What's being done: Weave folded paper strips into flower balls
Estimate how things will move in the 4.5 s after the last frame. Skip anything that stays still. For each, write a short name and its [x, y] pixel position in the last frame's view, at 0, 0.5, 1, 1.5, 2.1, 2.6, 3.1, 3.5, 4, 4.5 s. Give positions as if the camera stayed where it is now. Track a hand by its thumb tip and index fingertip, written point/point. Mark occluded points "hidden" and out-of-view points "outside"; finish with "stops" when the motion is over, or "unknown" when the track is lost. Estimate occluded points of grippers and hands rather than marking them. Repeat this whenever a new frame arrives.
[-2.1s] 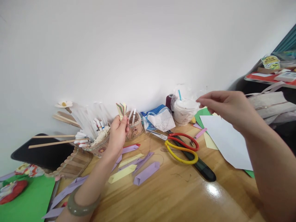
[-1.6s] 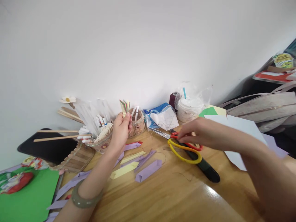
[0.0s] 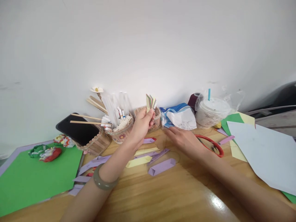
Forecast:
bundle of folded yellow paper strips: [150, 106] [156, 110] [173, 136] [169, 148] [161, 138] [159, 136] [163, 140] [164, 139] [166, 138] [167, 141]
left hand: [153, 109]/[153, 116] [158, 115]/[160, 119] [169, 141]/[169, 137] [173, 146]/[177, 159] [168, 138]/[168, 144] [162, 135]/[166, 137] [169, 138]/[169, 145] [169, 138]/[169, 147] [169, 139]/[168, 151] [175, 153]/[174, 151]
right hand: [172, 136]/[166, 137] [177, 130]/[173, 126] [175, 137]/[170, 129] [172, 143]/[165, 125] [160, 157]/[165, 118] [161, 156]/[169, 116] [170, 139]/[163, 118] [168, 137]/[166, 123] [169, 136]/[168, 131] [171, 137]/[174, 135]

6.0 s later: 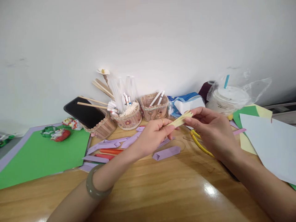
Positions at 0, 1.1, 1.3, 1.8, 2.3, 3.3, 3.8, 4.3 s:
bundle of folded yellow paper strips: [178, 121] [167, 113] [172, 115] [164, 109] [164, 109] [181, 118] stops
left hand: [175, 125]/[171, 138] [171, 116]/[173, 116] [173, 118]/[178, 122] [167, 114]/[172, 119] [163, 112]/[166, 117] [179, 119]/[176, 126] [175, 118]/[174, 125] [175, 120]/[175, 126]
right hand: [184, 117]/[188, 117] [192, 108]/[190, 124] [186, 115]/[181, 116] [178, 123]/[175, 124] [180, 123]/[179, 126] [179, 124]/[184, 129] [177, 120]/[180, 128] [176, 123]/[180, 129]

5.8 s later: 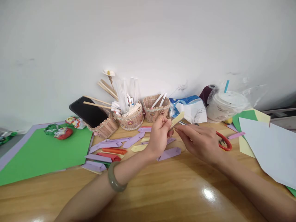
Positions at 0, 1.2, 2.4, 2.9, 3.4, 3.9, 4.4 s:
bundle of folded yellow paper strips: [175, 121] [184, 132] [174, 128] [174, 134] [176, 134] stops
left hand: [172, 120]/[169, 126] [184, 130]/[182, 140] [176, 127]/[178, 127] [175, 133]/[177, 133] [181, 133]/[179, 133] [181, 129]/[178, 130] [183, 131]/[179, 133]
right hand: [180, 131]/[176, 136] [184, 133]/[185, 134] [184, 132]/[178, 129] [185, 133]/[181, 132] [181, 136]/[183, 133] [182, 131]/[182, 131] [182, 131]/[184, 133]

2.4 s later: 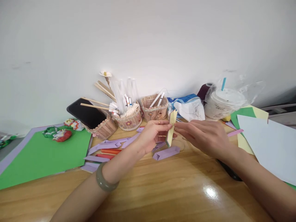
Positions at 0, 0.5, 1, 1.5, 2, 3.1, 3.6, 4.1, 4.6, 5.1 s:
bundle of folded yellow paper strips: [171, 128] [171, 133] [173, 133] [174, 131] [174, 132] [176, 125] [183, 126] [176, 129] [177, 131] [173, 131]
left hand: [174, 126]/[176, 126] [173, 132]/[175, 132] [178, 132]/[177, 132] [178, 129]/[175, 129] [180, 130]/[177, 132] [181, 122]/[180, 127] [167, 124]/[175, 123] [180, 128]/[174, 125] [165, 123]/[170, 124] [177, 127]/[171, 128]
right hand: [181, 131]/[176, 128] [183, 132]/[179, 131] [178, 135]/[180, 132] [179, 130]/[180, 130] [179, 130]/[181, 132] [183, 126]/[182, 128] [186, 123]/[185, 127] [182, 127]/[181, 131] [179, 125]/[181, 131] [180, 130]/[178, 133]

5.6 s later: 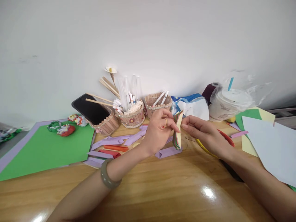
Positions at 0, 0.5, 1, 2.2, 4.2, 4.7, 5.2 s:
bundle of folded yellow paper strips: [178, 129] [177, 127] [176, 125] [165, 90] [193, 113] [187, 117] [156, 152]
scissors with red and yellow handles: [208, 141] [208, 141] [208, 141] [206, 136] hidden [221, 139] [194, 137]
left hand: [174, 124]/[179, 129] [175, 116]/[176, 127] [182, 131]/[173, 124] [170, 91]/[168, 88] [199, 116]/[193, 108] [189, 120]/[185, 109] [155, 152]/[156, 136]
right hand: [182, 124]/[185, 131] [185, 128]/[185, 132] [183, 124]/[184, 131] [220, 144]/[220, 139] unknown

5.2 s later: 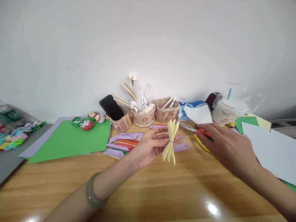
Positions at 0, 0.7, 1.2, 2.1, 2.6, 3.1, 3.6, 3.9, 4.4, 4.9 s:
bundle of folded yellow paper strips: [171, 141] [148, 149] [149, 150] [146, 146] [146, 146] [146, 150] [147, 153] [147, 153] [146, 151] [149, 151]
left hand: [171, 140]/[171, 130] [151, 151]/[151, 140] [152, 153]/[151, 143] [147, 148]/[143, 142] [146, 154]/[148, 138] [146, 151]/[149, 149] [148, 154]/[147, 154] [148, 154]/[147, 154] [146, 152]/[145, 151] [151, 159]/[150, 145]
right hand: [199, 132]/[197, 130] [154, 150]/[149, 144] [157, 153]/[149, 148] [155, 151]/[158, 144] [159, 149]/[158, 144] [157, 152]/[153, 150] [159, 153]/[156, 157] [161, 153]/[158, 158] [163, 152]/[158, 154] [160, 150]/[156, 147]

